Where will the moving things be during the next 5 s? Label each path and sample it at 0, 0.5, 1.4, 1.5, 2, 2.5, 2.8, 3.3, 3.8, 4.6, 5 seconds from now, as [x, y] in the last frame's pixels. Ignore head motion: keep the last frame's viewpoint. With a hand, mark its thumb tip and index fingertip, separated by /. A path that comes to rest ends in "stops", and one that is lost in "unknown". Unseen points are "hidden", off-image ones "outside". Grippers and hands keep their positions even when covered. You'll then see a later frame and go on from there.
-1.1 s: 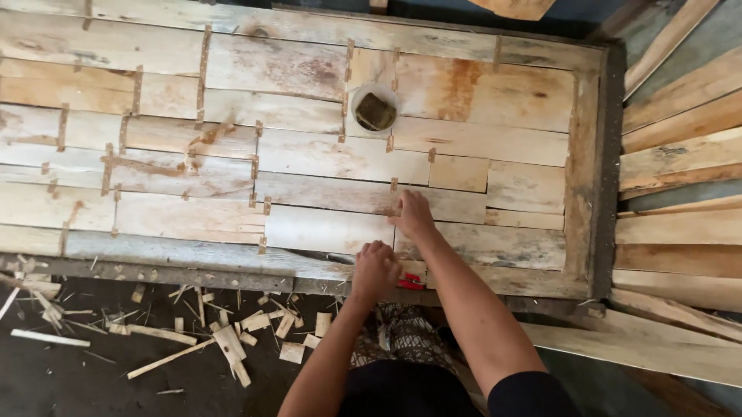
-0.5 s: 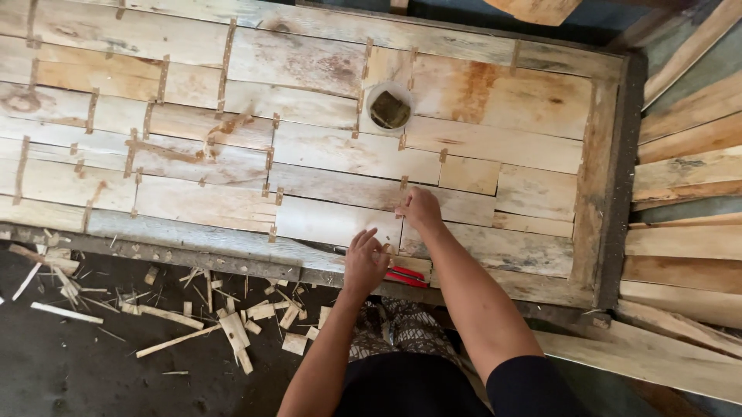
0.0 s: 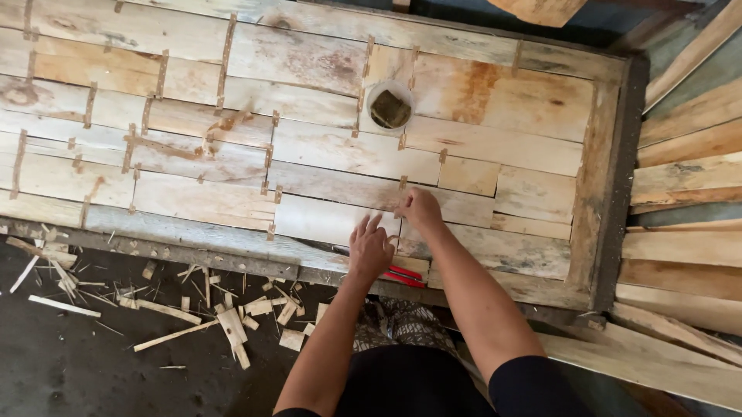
red utility knife: [398, 275] [398, 275] [398, 275] [398, 275] [398, 275] [398, 275] [398, 275] [398, 275] [377, 271] [439, 250] [504, 239]
strip of brown tape: [391, 240] [388, 238] [394, 246] [398, 249] [407, 253] [410, 248] [414, 245] [405, 231] [368, 213] stops
left hand: [387, 243]/[384, 239] [388, 240]/[383, 241] [399, 243]/[389, 248] [405, 250]/[396, 252] [411, 255]/[404, 255] [412, 249]/[408, 248] [415, 246]/[410, 243] [403, 228]/[397, 229] [349, 214]/[350, 203] [420, 198]/[418, 187] [483, 212]/[500, 198]
right hand: [395, 211]/[408, 207] [403, 211]/[412, 207] [409, 251]/[416, 224] [412, 250]/[414, 224] [436, 239]/[443, 218] [454, 234]/[470, 211] [454, 236]/[471, 211] [451, 236]/[470, 210] [394, 276]/[399, 263] [448, 258]/[452, 248] [523, 242]/[525, 238]

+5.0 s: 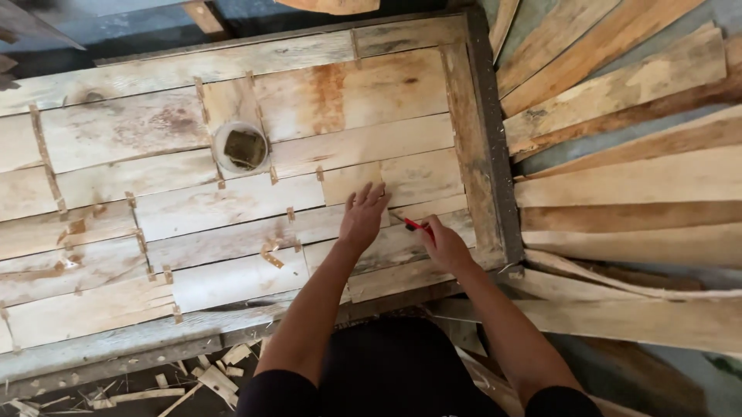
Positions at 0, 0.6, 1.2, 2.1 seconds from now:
red utility knife: [415, 225] [414, 221] [410, 212] [403, 206]
right hand: [419, 232]/[423, 225] [426, 225]/[419, 214] [421, 210]/[412, 203] [414, 203]/[405, 202]

